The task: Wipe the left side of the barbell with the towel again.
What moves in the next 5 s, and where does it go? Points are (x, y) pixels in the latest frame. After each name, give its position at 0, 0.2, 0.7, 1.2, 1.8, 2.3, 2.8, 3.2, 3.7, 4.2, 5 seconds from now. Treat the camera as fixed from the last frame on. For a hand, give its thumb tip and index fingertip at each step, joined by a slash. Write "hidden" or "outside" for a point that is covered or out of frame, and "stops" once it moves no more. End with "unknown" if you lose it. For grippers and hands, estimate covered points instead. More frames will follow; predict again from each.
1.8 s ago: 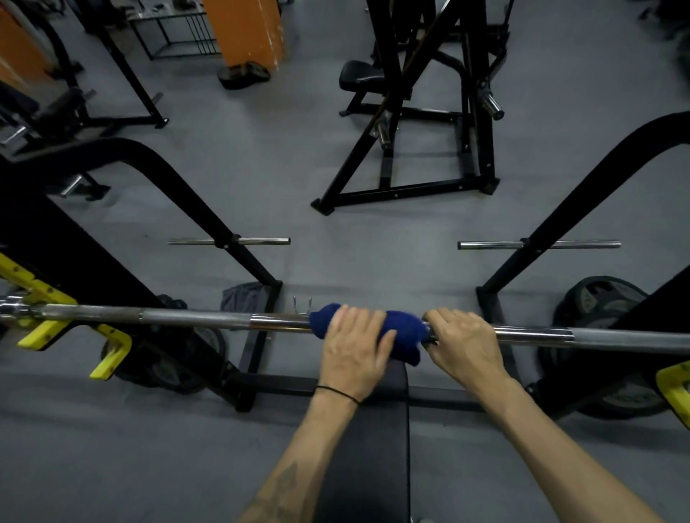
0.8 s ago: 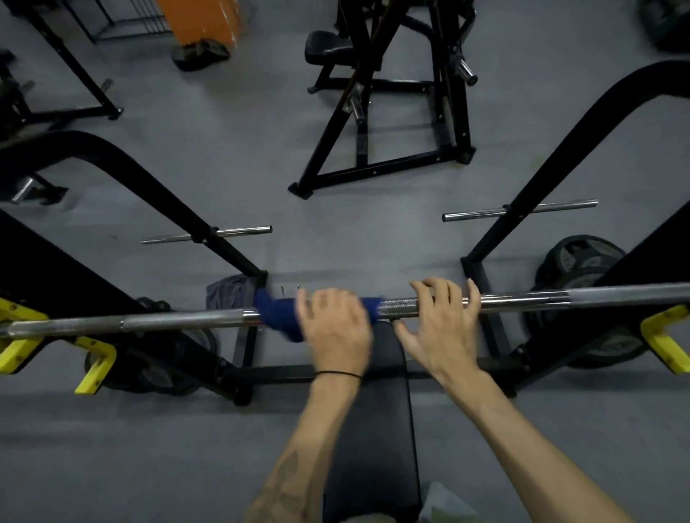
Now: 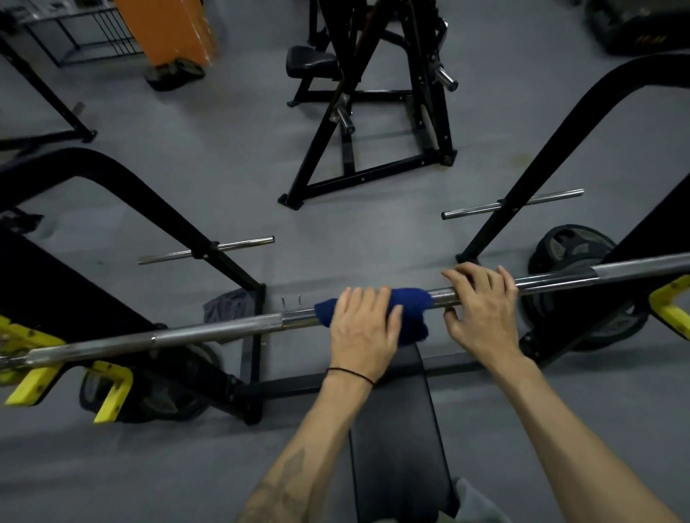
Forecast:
blue towel: (379, 311) (324, 314) (294, 321) (291, 327) (271, 321) (259, 328) (321, 319) (326, 318) (263, 326) (262, 328) (258, 329)
left hand: (391, 306)/(381, 295) (362, 300)/(351, 304) (327, 315)/(314, 299) (301, 327)/(292, 304) (295, 315)/(289, 305) (284, 325)/(274, 310) (334, 317)/(325, 297) (376, 309)/(376, 306) (304, 311)/(303, 314) (284, 315)/(280, 314) (287, 310)/(287, 319)
right hand: (451, 312)/(449, 272) (437, 310)/(450, 274) (425, 314)/(447, 274) (413, 309)/(426, 300) (408, 322)/(418, 295) (417, 316)/(417, 297) (408, 309)/(425, 303) (391, 311)/(389, 303) (395, 327)/(394, 312) (395, 329)/(391, 311) (402, 338)/(396, 319)

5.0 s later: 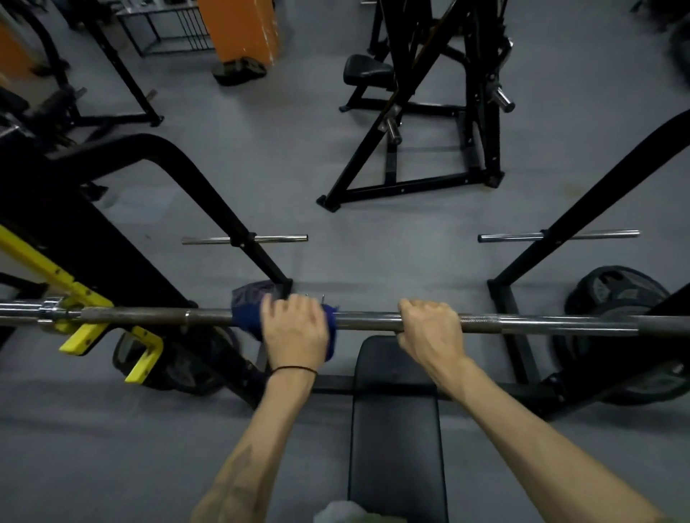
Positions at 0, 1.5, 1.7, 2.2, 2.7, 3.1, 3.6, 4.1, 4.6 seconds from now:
blue towel: (280, 321) (231, 321) (282, 329) (214, 326) (205, 318) (235, 325) (221, 328) (162, 324) (210, 320)
left hand: (310, 308)/(309, 316) (287, 312)/(289, 318) (368, 327)/(368, 307) (291, 312)/(291, 314) (220, 316)/(219, 302) (296, 326)/(299, 306) (308, 330)/(317, 303) (229, 313)/(230, 308) (220, 320)/(217, 305)
right hand: (417, 354)/(414, 334) (417, 332)/(411, 324) (416, 329)/(413, 324) (418, 328)/(414, 322) (345, 334)/(342, 310) (350, 324)/(349, 319) (349, 325)/(347, 322) (351, 321)/(346, 323) (337, 333)/(346, 327)

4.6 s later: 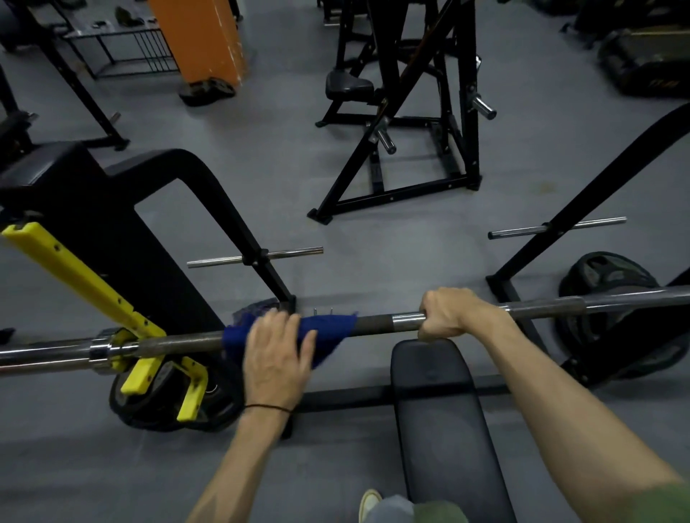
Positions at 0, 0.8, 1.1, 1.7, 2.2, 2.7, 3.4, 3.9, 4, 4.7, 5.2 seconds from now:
blue towel: (291, 335) (239, 344) (305, 335) (252, 345) (227, 347) (307, 338) (313, 337) (269, 352) (290, 345) (295, 341) (267, 352)
left hand: (307, 333)/(292, 319) (263, 332)/(253, 330) (382, 327)/(376, 310) (340, 322)/(337, 324) (239, 330)/(233, 335) (312, 334)/(304, 324) (337, 339)/(336, 313) (346, 340)/(345, 320) (369, 340)/(368, 314) (184, 358)/(182, 325) (183, 360)/(180, 324)
right hand: (426, 333)/(435, 326) (422, 321)/(424, 315) (421, 336)/(423, 322) (420, 338)/(418, 326) (422, 325)/(419, 314) (421, 330)/(419, 312) (378, 345)/(359, 307) (330, 328)/(328, 303) (339, 317)/(340, 292) (252, 350)/(264, 314) (257, 342)/(274, 315)

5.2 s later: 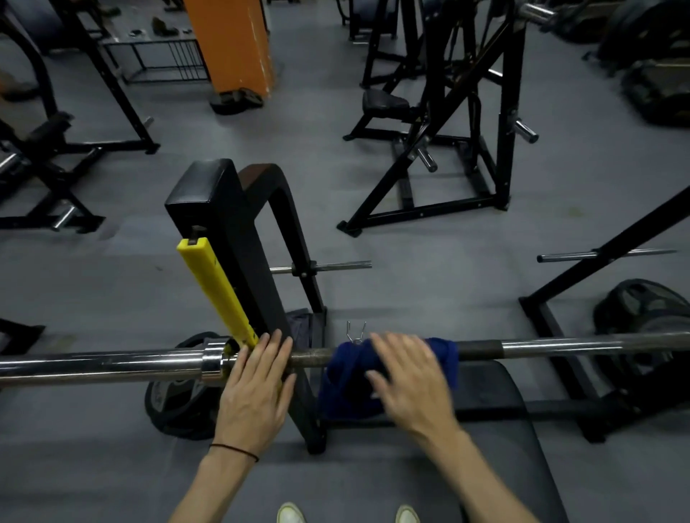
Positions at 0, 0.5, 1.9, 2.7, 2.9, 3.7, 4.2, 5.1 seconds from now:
blue towel: (377, 373) (368, 371) (341, 368) (428, 362) (348, 367) (359, 364) (342, 360) (322, 363)
left hand: (291, 376)/(286, 339) (298, 383)/(297, 357) (292, 384)/(300, 345) (200, 397)/(206, 348) (204, 392)/(210, 342) (191, 371)/(203, 347) (193, 371)/(206, 344) (202, 378)/(202, 341)
right hand: (372, 363)/(378, 334) (377, 362)/(386, 333) (327, 377)/(343, 339) (351, 347)/(377, 333) (296, 378)/(310, 340) (278, 342)/(289, 357) (270, 353)/(281, 354) (291, 361)/(302, 342)

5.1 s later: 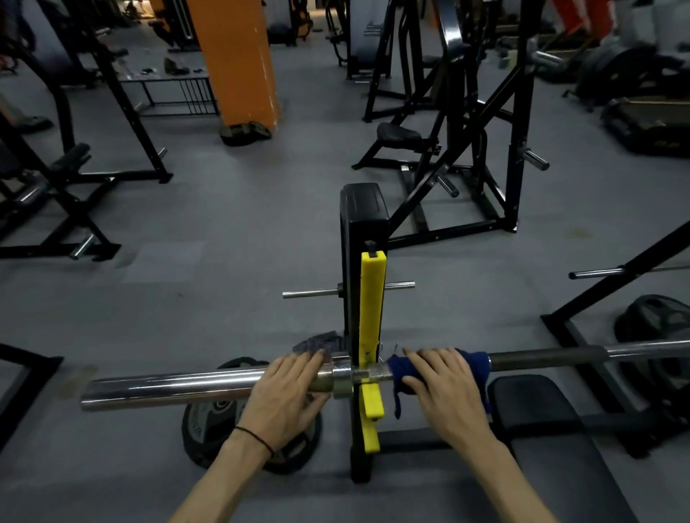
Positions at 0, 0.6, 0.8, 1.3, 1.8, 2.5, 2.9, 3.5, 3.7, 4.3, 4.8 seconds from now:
blue towel: (440, 372) (354, 373) (353, 377) (311, 376) (269, 396) (261, 391) (261, 385) (266, 378) (266, 390) (258, 376) (252, 382)
left hand: (326, 392)/(315, 355) (276, 378)/(268, 353) (261, 380)/(256, 357) (223, 378)/(224, 357) (219, 384)/(223, 365) (217, 364)/(222, 364) (218, 372)/(221, 358) (206, 410)/(211, 379) (189, 365)/(186, 342) (191, 369)/(193, 351) (191, 367)/(192, 349)
right hand: (411, 371)/(412, 354) (311, 367)/(302, 353) (301, 387)/(305, 364) (302, 392)/(312, 352) (279, 385)/(300, 357) (267, 386)/(289, 356) (268, 385)/(283, 354) (212, 410)/(242, 368) (270, 382)/(299, 352) (210, 413)/(236, 367) (215, 411)/(237, 363)

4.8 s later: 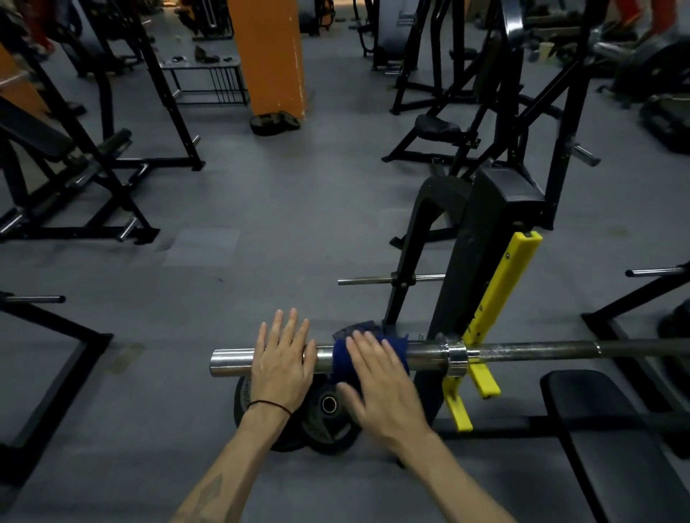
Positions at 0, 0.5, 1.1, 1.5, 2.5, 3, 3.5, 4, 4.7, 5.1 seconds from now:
blue towel: (371, 356) (369, 363) (397, 353) (384, 349) (387, 363) (350, 353) (335, 357) (354, 368) (318, 361) (315, 361)
left hand: (311, 339)/(302, 324) (311, 343)/(303, 326) (309, 360)/(303, 331) (309, 379)/(303, 343) (298, 380)/(296, 355) (283, 339)/(275, 320) (281, 350)/(278, 323) (280, 359)/(277, 327) (279, 362)/(277, 339) (278, 366)/(276, 343)
right hand: (339, 381)/(353, 338) (367, 372)/(381, 336) (347, 359)/(376, 332) (331, 372)/(356, 339) (366, 347)/(394, 330) (307, 374)/(330, 333) (324, 378)/(341, 339) (372, 346)/(391, 329) (320, 358)/(337, 333) (307, 358)/(320, 339)

